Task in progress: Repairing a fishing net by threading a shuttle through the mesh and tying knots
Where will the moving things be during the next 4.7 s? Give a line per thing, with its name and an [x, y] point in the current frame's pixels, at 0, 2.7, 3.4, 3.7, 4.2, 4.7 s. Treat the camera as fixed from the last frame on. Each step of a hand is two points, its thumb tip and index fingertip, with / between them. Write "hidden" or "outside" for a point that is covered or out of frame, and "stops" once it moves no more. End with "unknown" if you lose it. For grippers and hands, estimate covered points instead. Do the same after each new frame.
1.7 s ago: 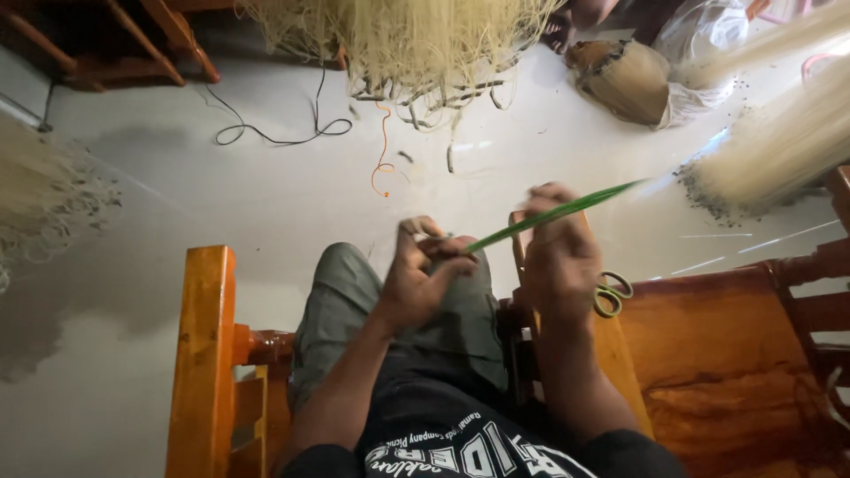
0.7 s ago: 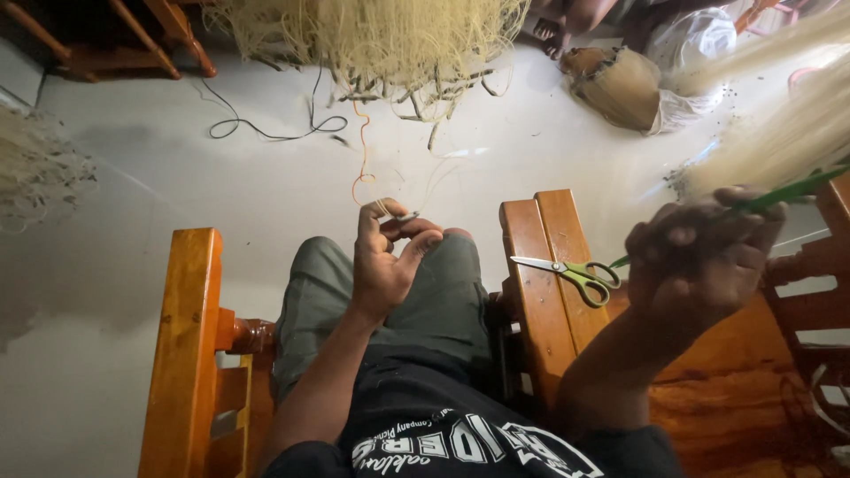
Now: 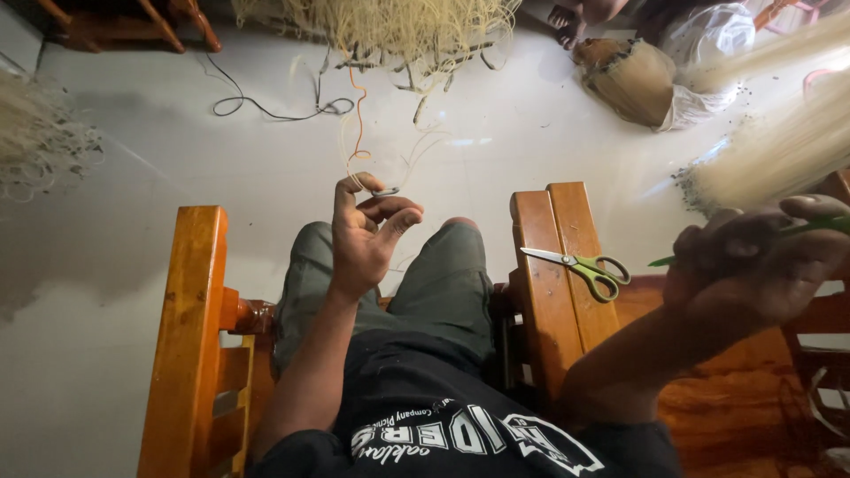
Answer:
green netting shuttle: [770, 235] [548, 229] [507, 220] [497, 220] [492, 232] [501, 243]
net edge cord with lead sinker: [384, 193] [381, 207] [412, 216] [442, 224] [418, 219] [430, 228]
left hand: [416, 215]/[382, 192] [413, 226]/[379, 203] [419, 222]/[404, 214] [448, 226]/[442, 224] [415, 215]/[406, 210] [427, 227]/[409, 223]
right hand: [815, 234]/[796, 217] [511, 250]/[520, 219] [461, 217]/[462, 218] [455, 206]/[451, 208] [460, 211]/[458, 212] [460, 218]/[460, 217]

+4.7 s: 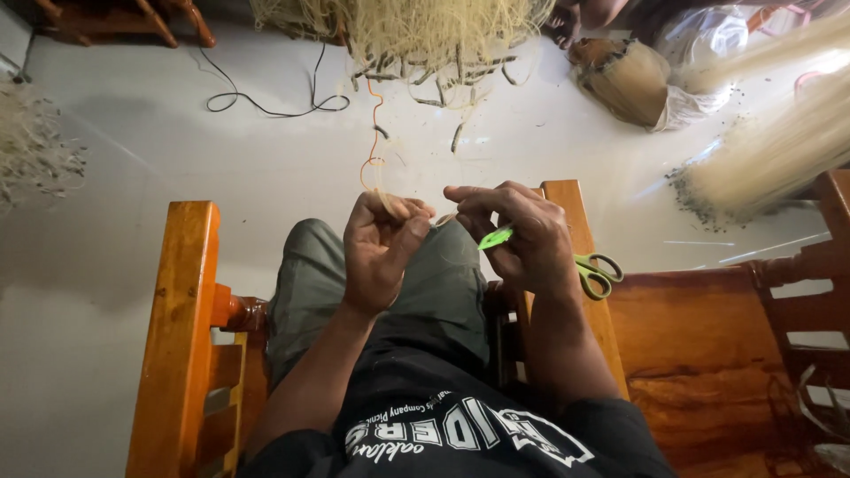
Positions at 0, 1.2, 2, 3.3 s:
green netting shuttle: [499, 236] [495, 235] [490, 245] [363, 191]
net edge cord with lead sinker: [428, 222] [400, 219] [396, 226] [367, 208]
left hand: [425, 220]/[407, 216] [428, 219]/[414, 214] [424, 223]/[408, 223] [399, 205]/[380, 207]
right hand: [458, 212]/[458, 210] [455, 203]/[458, 202] [449, 213]/[451, 212] [383, 205]/[375, 166]

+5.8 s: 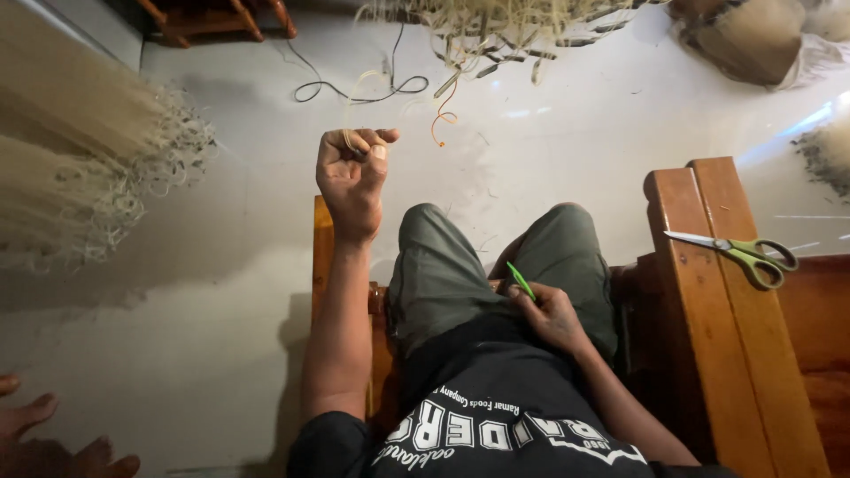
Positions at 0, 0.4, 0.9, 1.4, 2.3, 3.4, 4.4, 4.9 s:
green netting shuttle: [523, 284] [504, 285] [480, 258] [574, 239] [536, 246] [490, 324] [408, 196] [495, 233]
net edge cord with lead sinker: [359, 149] [349, 154] [380, 171] [301, 164] [397, 189] [391, 180] [425, 218] [415, 195]
left hand: [383, 144]/[367, 151] [378, 153]/[357, 158] [409, 174]/[383, 180] [321, 163]/[306, 168] [398, 188]/[397, 188] [404, 193]/[398, 189] [403, 188]/[412, 198] [400, 165]/[413, 183]
right hand: [514, 290]/[519, 308] [501, 294]/[515, 303] [487, 266]/[498, 274] [554, 248]/[552, 260] [516, 270]/[513, 230] [496, 333]/[459, 288] [429, 214]/[435, 163] [493, 232]/[485, 208]

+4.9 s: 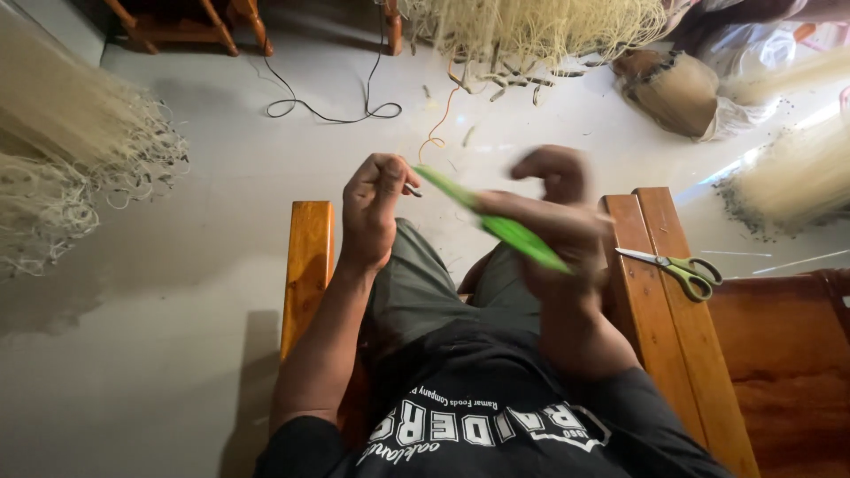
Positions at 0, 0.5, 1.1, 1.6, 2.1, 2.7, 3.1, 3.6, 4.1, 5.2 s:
green netting shuttle: [491, 219] [624, 212] [716, 271] [606, 266] [676, 260] [506, 304] [735, 349] [515, 179] [425, 176] [560, 255]
net edge cord with lead sinker: [410, 190] [372, 181] [358, 177] [346, 176] [347, 177] [335, 160] [356, 168] [377, 197] [385, 212] [366, 177]
left hand: [400, 159]/[409, 179] [349, 149]/[368, 176] [343, 147]/[357, 163] [329, 146]/[345, 161] [331, 151]/[341, 167] [364, 151]/[343, 172] [387, 165]/[356, 168] [359, 158]/[369, 185] [373, 170]/[384, 196] [345, 147]/[360, 170]
right hand: [490, 218]/[484, 195] [608, 238]/[603, 226] [773, 264]/[761, 271] [597, 276]/[599, 266] [640, 258]/[636, 283] [509, 310]/[517, 310] [657, 332]/[659, 327] [531, 172]/[522, 154] [439, 173]/[446, 166] [549, 273]/[549, 277]

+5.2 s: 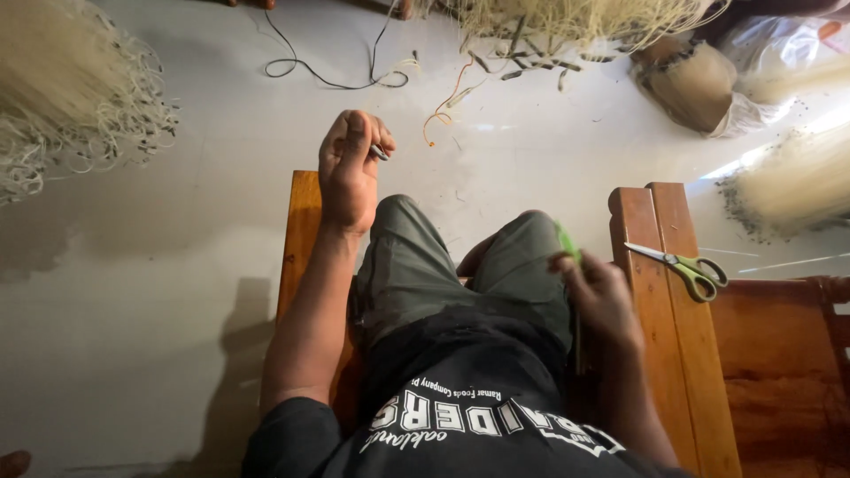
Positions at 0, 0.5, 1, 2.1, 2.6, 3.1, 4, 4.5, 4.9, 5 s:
green netting shuttle: [570, 247] [549, 278] hidden [746, 183] [459, 165] [403, 209] [576, 222] [673, 298] [668, 261] [603, 253]
net edge cord with lead sinker: [379, 151] [383, 155] [382, 154] [377, 164] [397, 194] [386, 179] [367, 152] [360, 156] [374, 172] [376, 175]
left hand: [358, 117]/[372, 143] [367, 121]/[375, 147] [367, 120]/[375, 141] [364, 133]/[367, 154] [387, 152]/[386, 178] [414, 162]/[417, 175] [343, 125]/[354, 149] [337, 132]/[347, 154] [356, 145]/[363, 164] [361, 152]/[363, 168]
right hand: [557, 264]/[556, 268] [538, 289]/[534, 297] [805, 227]/[805, 260] [731, 200]/[724, 192] [483, 159]/[484, 146] [418, 209]/[424, 166] [561, 240]/[560, 227] [707, 296]/[699, 292] [638, 261]/[645, 252] [597, 260]/[601, 262]

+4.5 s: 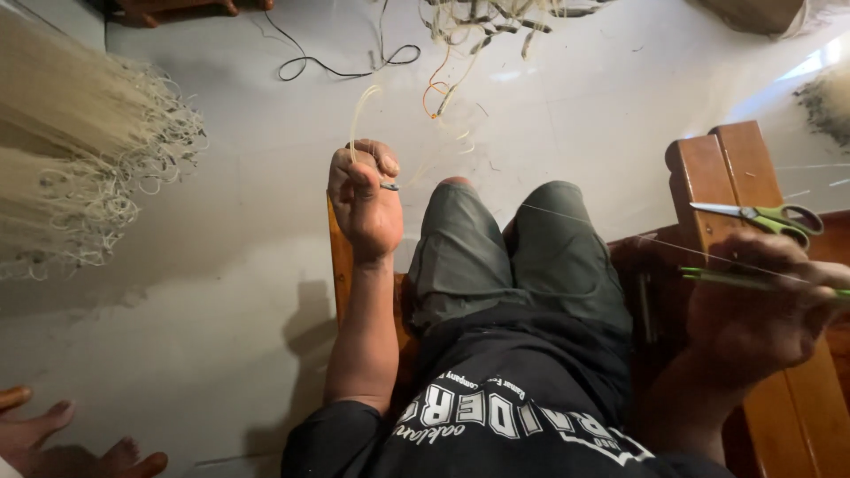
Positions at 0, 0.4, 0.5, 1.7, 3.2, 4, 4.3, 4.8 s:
green netting shuttle: [757, 281] [747, 239] [666, 235] [564, 269] [551, 282] [580, 212] [640, 265] [653, 249]
net edge cord with lead sinker: [388, 186] [405, 199] [407, 201] [535, 147] [490, 148] [499, 164] [491, 160] [476, 155]
left hand: [361, 170]/[374, 184] [382, 178]/[392, 190] [388, 184]/[393, 193] [559, 176]/[530, 140] [533, 189]/[492, 139] [523, 194]/[490, 156] [510, 166]/[486, 153] [489, 160]/[468, 152]
right hand: [802, 277]/[790, 273] [709, 242]/[718, 231] [660, 244]/[664, 245] [609, 273]/[552, 263] [573, 317]/[542, 300] [582, 234]/[576, 210] [629, 281]/[596, 245] [638, 268]/[610, 246]

